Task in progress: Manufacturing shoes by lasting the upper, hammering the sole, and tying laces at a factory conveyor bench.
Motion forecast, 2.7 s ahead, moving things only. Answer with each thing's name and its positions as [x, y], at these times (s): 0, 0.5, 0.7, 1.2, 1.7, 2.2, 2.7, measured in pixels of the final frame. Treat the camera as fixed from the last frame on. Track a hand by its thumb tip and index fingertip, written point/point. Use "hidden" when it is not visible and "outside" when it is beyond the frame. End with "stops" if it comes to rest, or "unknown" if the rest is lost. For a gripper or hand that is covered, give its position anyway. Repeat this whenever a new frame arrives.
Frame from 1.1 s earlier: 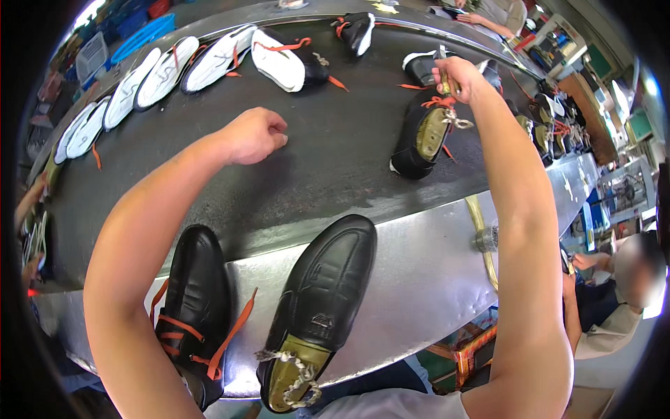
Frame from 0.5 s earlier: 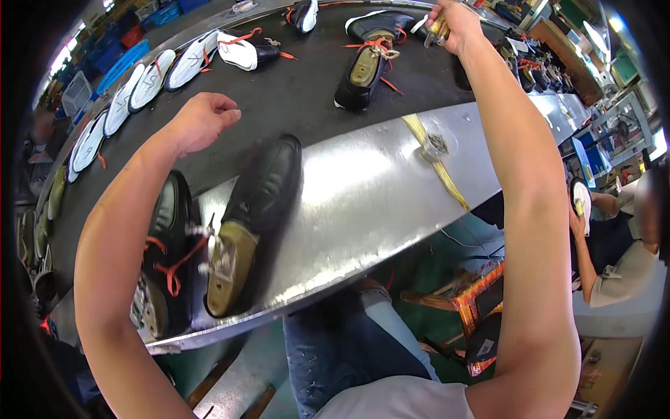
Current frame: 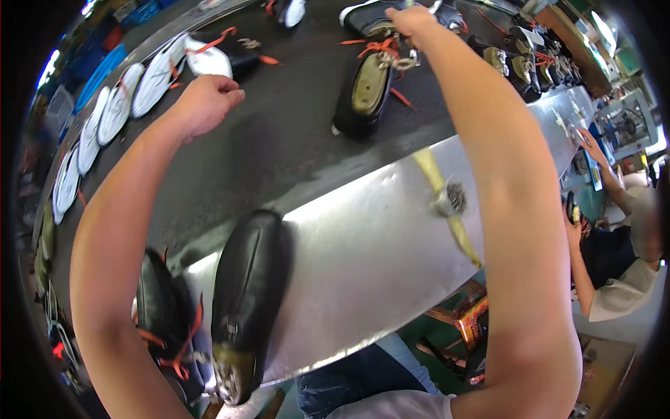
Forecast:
wooden-handled lasting pliers: [410, 40] [436, 49] [439, 52] [460, 61] [371, 297] outside [233, 417]
black shoe with white sole and orange laces: [370, 19] [380, 30] [383, 25] [287, 28] [66, 341] [97, 355] [100, 379]
black shoe with white sole and orange laces: [448, 17] [441, 15] [438, 17] [438, 27] [172, 133] outside [109, 363]
left hand: [242, 99]/[237, 95] [370, 14]/[340, 29] [372, 24]/[353, 16] [273, 9]/outside unknown
right hand: [383, 11]/[399, 20] [421, 16]/[450, 34] [425, 24]/[444, 41] [453, 25]/[449, 34] [239, 88]/[212, 140] outside outside/[206, 412]

